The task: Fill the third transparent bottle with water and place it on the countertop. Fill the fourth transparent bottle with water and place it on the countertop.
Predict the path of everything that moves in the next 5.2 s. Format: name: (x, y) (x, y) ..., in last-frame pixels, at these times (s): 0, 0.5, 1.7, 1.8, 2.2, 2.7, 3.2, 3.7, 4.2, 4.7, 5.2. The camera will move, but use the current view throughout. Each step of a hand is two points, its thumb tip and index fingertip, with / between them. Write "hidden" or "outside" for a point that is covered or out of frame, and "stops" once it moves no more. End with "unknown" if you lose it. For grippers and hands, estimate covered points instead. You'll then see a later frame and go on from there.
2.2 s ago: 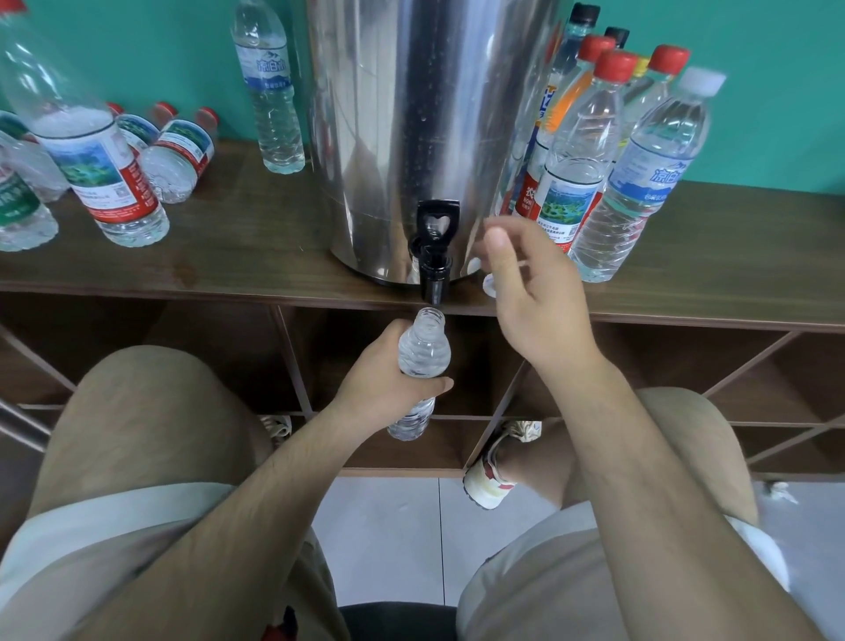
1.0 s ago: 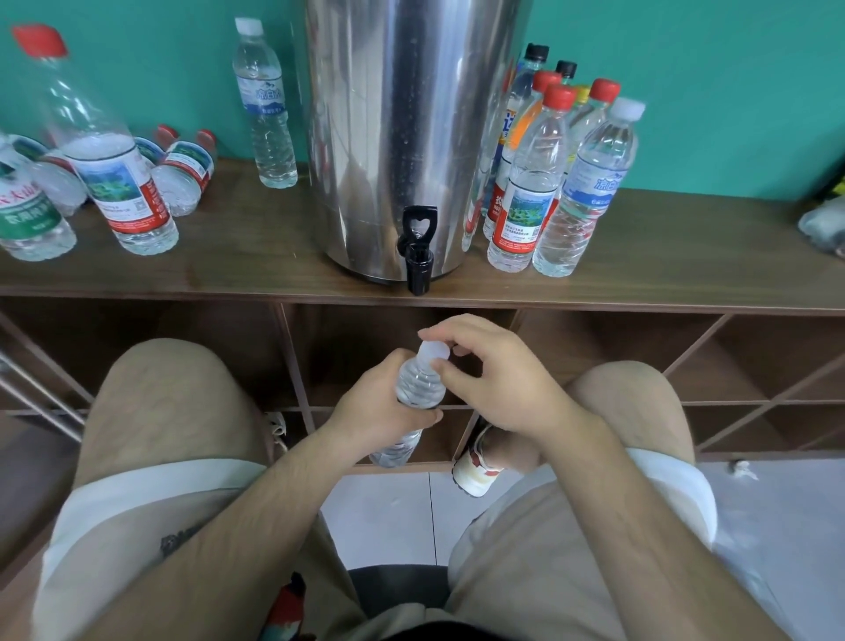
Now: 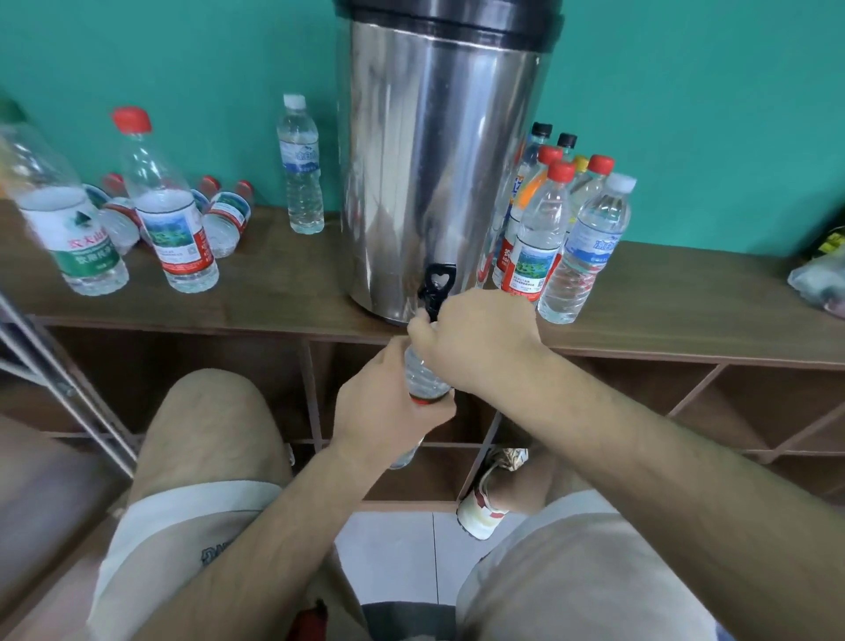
clear bottle with black label: (420, 390) (280, 229) (328, 164) (330, 162) (317, 155) stops
white bottle cap: (334, 225) (273, 138) (323, 105) (325, 103) (310, 97) stops
clear bottle with blue label: (301, 165) (301, 165) (296, 157) (297, 155) (276, 153) stops
clear bottle with red label: (168, 214) (168, 214) (168, 214) (168, 214) (168, 214) (168, 214) (171, 202) (307, 274) (387, 399) (410, 411) (410, 409)
red bottle cap: (131, 120) (131, 120) (131, 120) (131, 120) (131, 120) (131, 120) (131, 117) (297, 189) (397, 345) (444, 371) (447, 356)
left hand: (456, 396)/(424, 349) (319, 212)/(275, 183) (311, 197)/(287, 158) (313, 197)/(291, 166) (304, 192)/(271, 165) (249, 239)/(241, 206) (188, 189)/(113, 146) (336, 265)/(290, 233) (422, 405)/(390, 374) (428, 436)/(415, 392) (438, 425)/(426, 375)
right hand: (417, 300)/(459, 337) (304, 266)/(321, 209) (315, 204)/(356, 175) (317, 202)/(358, 172) (306, 195)/(344, 169) (269, 242)/(279, 213) (165, 184)/(154, 190) (301, 308)/(319, 250) (435, 376)/(433, 378) (434, 355)/(453, 398) (427, 359)/(444, 358)

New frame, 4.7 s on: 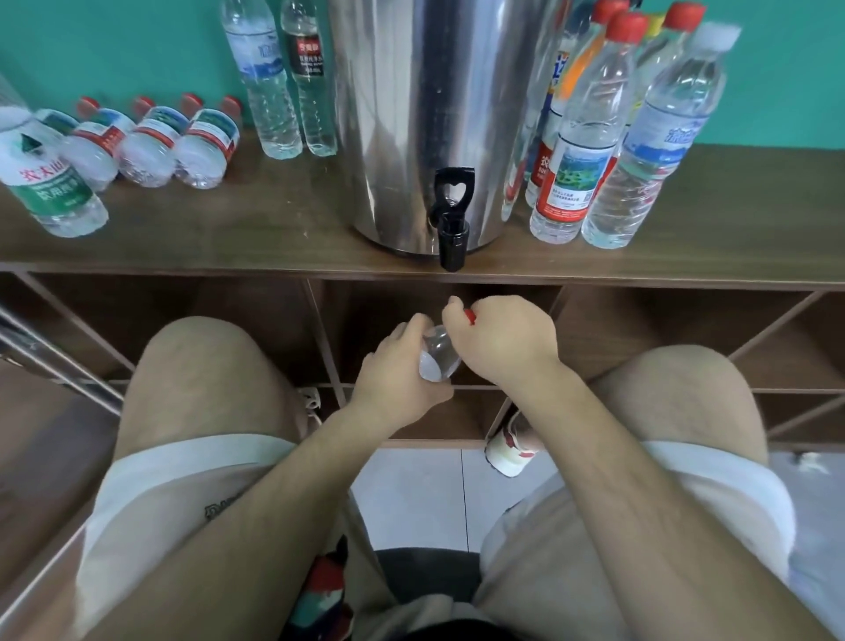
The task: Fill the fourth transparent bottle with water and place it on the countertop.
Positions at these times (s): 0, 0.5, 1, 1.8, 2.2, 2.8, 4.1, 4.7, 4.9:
clear bottle with red label: (433, 359) (432, 358) (436, 347) (441, 338) (440, 338) (438, 338) (439, 350) stops
red bottle cap: (469, 316) (471, 298) (535, 243) hidden hidden (516, 245) stops
black dispenser tap lever: (454, 188) (454, 188) (454, 188) (455, 191) (447, 235) (449, 248) stops
left hand: (451, 388)/(436, 340) (462, 377)/(448, 321) (467, 348)/(445, 306) (475, 335)/(447, 287) (475, 334)/(447, 283) (470, 340)/(448, 289) (472, 350)/(443, 302) stops
right hand: (456, 297)/(480, 346) (447, 302)/(467, 301) (518, 252)/(529, 234) (436, 204)/(434, 180) (474, 232)/(444, 210) (434, 293)/(439, 284) (434, 305)/(436, 298) stops

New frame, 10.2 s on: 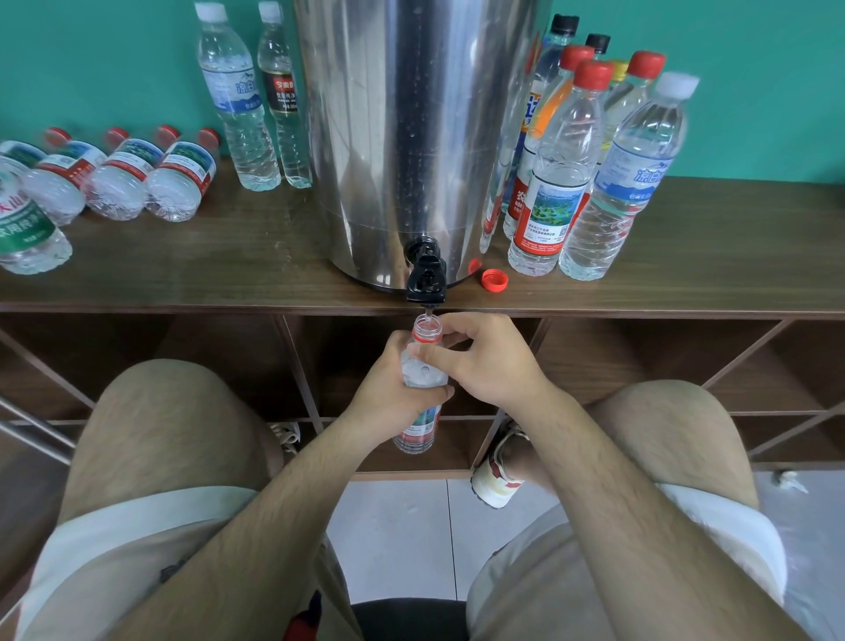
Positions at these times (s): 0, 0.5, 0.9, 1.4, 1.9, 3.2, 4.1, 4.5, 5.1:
clear bottle with red label: (421, 382) (421, 383) (421, 382) (422, 381) (421, 380) (420, 376) (423, 376) (421, 380) (423, 423)
red bottle cap: (494, 280) (494, 280) (494, 280) (494, 280) (494, 280) hidden (494, 279) (491, 287) (442, 367)
black dispenser tap lever: (425, 284) (425, 284) (425, 284) (425, 284) (425, 284) (440, 280) (431, 230) stops
left hand: (452, 390)/(426, 336) (452, 387)/(427, 336) (453, 389)/(427, 336) (451, 387)/(428, 336) (452, 385)/(429, 335) (453, 384)/(426, 337) (454, 385)/(429, 337) (451, 388)/(425, 341) (462, 424)/(440, 369)
right hand: (416, 343)/(417, 332) (416, 342)/(417, 329) (415, 340)/(417, 330) (416, 338)/(417, 327) (411, 341)/(419, 321) (469, 285)/(439, 271) (486, 282)/(504, 260) (482, 288)/(481, 268) (445, 368)/(442, 342)

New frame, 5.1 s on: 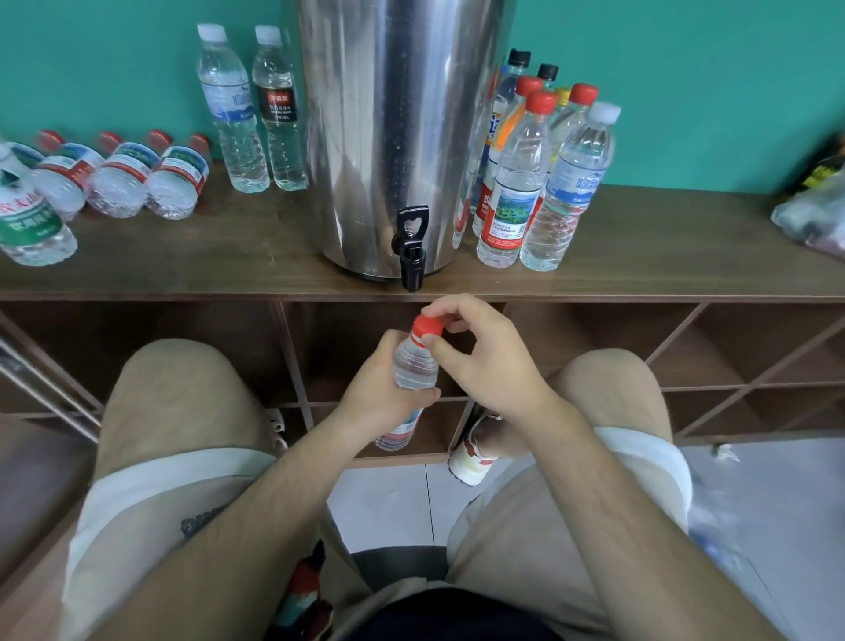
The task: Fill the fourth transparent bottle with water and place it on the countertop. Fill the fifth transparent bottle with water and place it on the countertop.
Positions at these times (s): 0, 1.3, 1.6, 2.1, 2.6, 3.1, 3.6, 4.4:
clear bottle with red label: (409, 383) (286, 219) (235, 184) (249, 134) (262, 131) stops
red bottle cap: (426, 328) (273, 114) (214, 82) (232, 57) (244, 44) stops
clear bottle with green label: (24, 211) (24, 211) (24, 211) (24, 211) (24, 211) (18, 187) (112, 193) (390, 371)
green bottle cap: hidden outside outside outside outside outside (26, 71) (418, 298)
left hand: (440, 392)/(422, 346) (319, 220)/(266, 175) (265, 154)/(223, 124) (263, 150)/(224, 115) (224, 156)/(214, 138) outside (101, 137)/(29, 127) (428, 378)/(395, 332)
right hand: (427, 339)/(424, 317) (231, 73)/(307, 138) (268, 180)/(259, 160) (246, 186)/(278, 155) (235, 181)/(267, 145) outside (87, 165)/(93, 159) (397, 288)/(441, 317)

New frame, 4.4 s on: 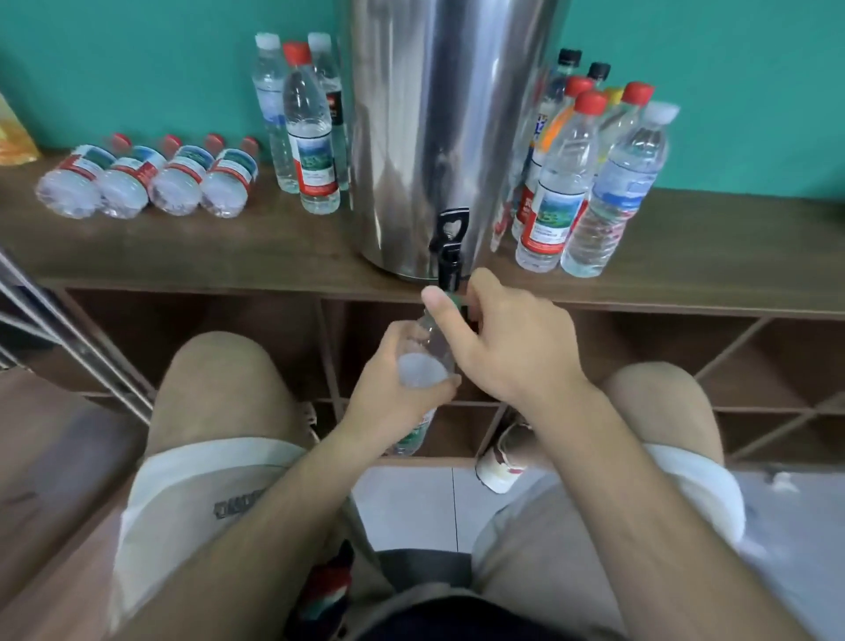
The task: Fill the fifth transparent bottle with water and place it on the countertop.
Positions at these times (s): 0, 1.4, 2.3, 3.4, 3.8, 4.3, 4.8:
clear bottle with green label: (422, 374) (435, 358) (439, 353) (436, 362) stops
green bottle cap: (456, 303) (496, 280) hidden (497, 283) stops
black dispenser tap lever: (453, 226) (453, 226) (446, 255) (451, 274) stops
left hand: (462, 384)/(431, 335) (469, 354)/(444, 315) (471, 352)/(443, 307) (464, 367)/(443, 328) stops
right hand: (436, 292)/(478, 323) (498, 285)/(511, 263) (470, 254)/(451, 244) (434, 324)/(440, 308) (434, 321)/(439, 310) stops

